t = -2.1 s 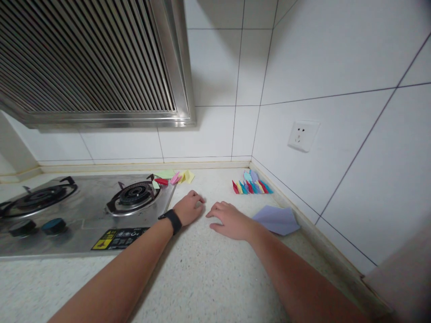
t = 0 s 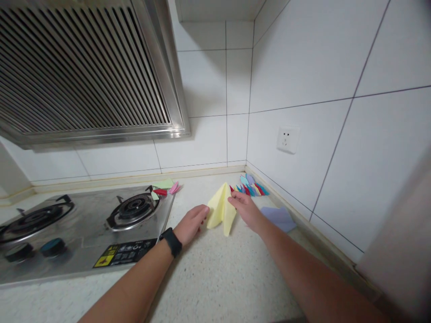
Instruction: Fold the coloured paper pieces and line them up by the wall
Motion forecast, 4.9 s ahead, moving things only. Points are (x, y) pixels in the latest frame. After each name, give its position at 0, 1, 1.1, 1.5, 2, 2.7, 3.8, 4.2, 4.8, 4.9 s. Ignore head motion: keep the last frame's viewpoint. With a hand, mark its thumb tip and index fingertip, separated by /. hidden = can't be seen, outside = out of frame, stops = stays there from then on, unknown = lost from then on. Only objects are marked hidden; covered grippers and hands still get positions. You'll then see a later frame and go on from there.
yellow paper airplane: (222, 208) (220, 217) (220, 217) (220, 217) (219, 217) (219, 227) (219, 201) (219, 200) (224, 201) (220, 197)
left hand: (209, 209)/(210, 219) (209, 207)/(208, 216) (209, 207)/(207, 215) (210, 208)/(206, 217) (212, 209)/(210, 217) (215, 215)/(214, 219) (206, 205)/(205, 199) (201, 201)/(202, 195) (207, 207)/(206, 205) (204, 205)/(202, 204)
right hand: (228, 198)/(230, 204) (227, 200)/(228, 206) (227, 200)/(229, 206) (227, 201)/(229, 207) (224, 203)/(227, 209) (217, 213)/(218, 216) (228, 200)/(229, 196) (229, 198)/(228, 194) (235, 192)/(235, 193) (238, 190)/(237, 191)

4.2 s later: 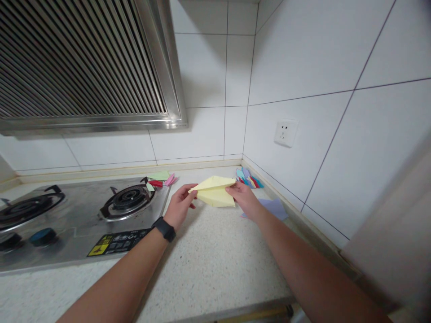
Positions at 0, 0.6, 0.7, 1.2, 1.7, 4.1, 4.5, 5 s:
yellow paper airplane: (215, 191) (220, 192) (216, 188) (209, 186) (210, 181) (271, 207) stops
left hand: (197, 192)/(198, 186) (203, 197)/(202, 196) (200, 196)/(199, 195) (194, 191)/(192, 191) (194, 191)/(193, 190) unknown
right hand: (225, 189)/(224, 186) (232, 184)/(231, 185) (234, 182)/(233, 183) (231, 190)/(230, 187) (233, 186)/(232, 183) (241, 186)/(237, 187) (242, 182)/(242, 182) unknown

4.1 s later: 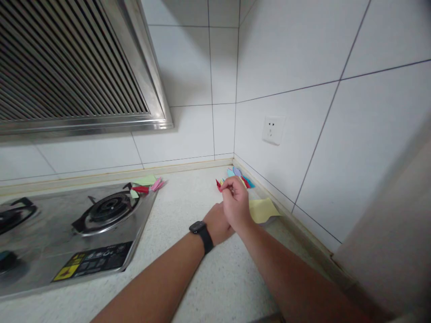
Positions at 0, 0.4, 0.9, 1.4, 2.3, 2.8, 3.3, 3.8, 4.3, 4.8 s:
small pink paper boat: (157, 185) (157, 185) (157, 185) (157, 185) (165, 183) (191, 193) (199, 203) (200, 208) stops
right hand: (226, 189)/(222, 191) (229, 184)/(229, 184) unknown

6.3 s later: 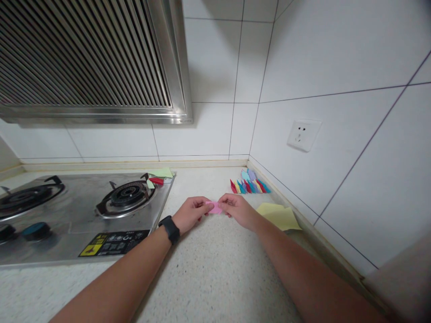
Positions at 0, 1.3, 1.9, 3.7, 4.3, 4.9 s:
small pink paper boat: (215, 207) (216, 206) (218, 210) hidden (234, 172) (235, 174)
left hand: (215, 204)/(214, 210) (216, 208)/(214, 211) (216, 214)/(215, 218) unknown
right hand: (218, 204)/(218, 207) (218, 206)/(218, 207) (217, 213)/(219, 215) (215, 211)/(210, 199) (225, 204)/(223, 194) (224, 205)/(220, 200)

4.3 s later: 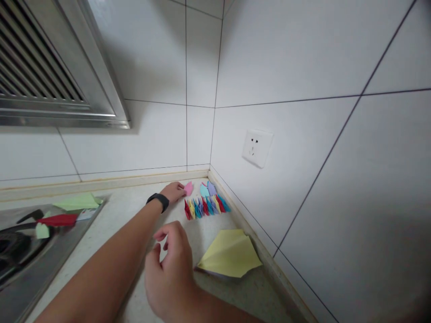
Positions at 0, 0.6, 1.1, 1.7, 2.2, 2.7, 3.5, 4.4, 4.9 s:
light green paper airplane: (77, 202) (77, 202) (77, 202) (77, 202) (77, 202) (77, 202) (91, 197) (128, 237) (128, 234)
left hand: (187, 191)/(185, 190) (184, 196)/(190, 194) (183, 194)/(196, 192) (182, 193)/(195, 191) (165, 191)/(178, 188) (73, 221)/(94, 216) (97, 193)/(96, 194) (99, 240)/(106, 229) (128, 263)/(139, 245)
right hand: (160, 251)/(157, 238) (160, 252)/(152, 247) (157, 252)/(149, 250) (157, 256)/(148, 252) (154, 253)/(144, 254) (152, 249)/(144, 252) (155, 251)/(145, 253) (143, 250)/(145, 247) (144, 251)/(146, 251)

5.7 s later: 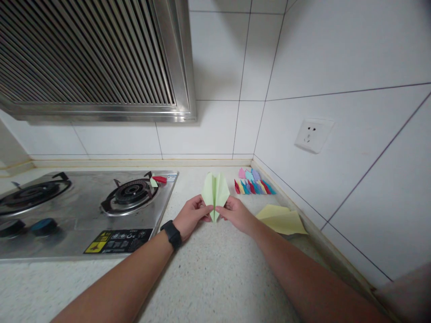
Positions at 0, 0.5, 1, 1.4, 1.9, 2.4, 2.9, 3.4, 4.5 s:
left hand: (215, 207)/(214, 203) (209, 203)/(209, 199) (209, 201)/(209, 200) (208, 200)/(212, 199) (208, 201)/(211, 203) (204, 196)/(205, 199) (205, 197)/(206, 193) (203, 195)/(205, 196) (201, 194)/(205, 197)
right hand: (215, 208)/(214, 205) (219, 203)/(219, 203) (222, 205)/(221, 204) (218, 213)/(214, 198) (223, 202)/(228, 182) (229, 193)/(234, 185) (230, 193)/(233, 189) (230, 192)/(227, 192) (236, 186)/(233, 185)

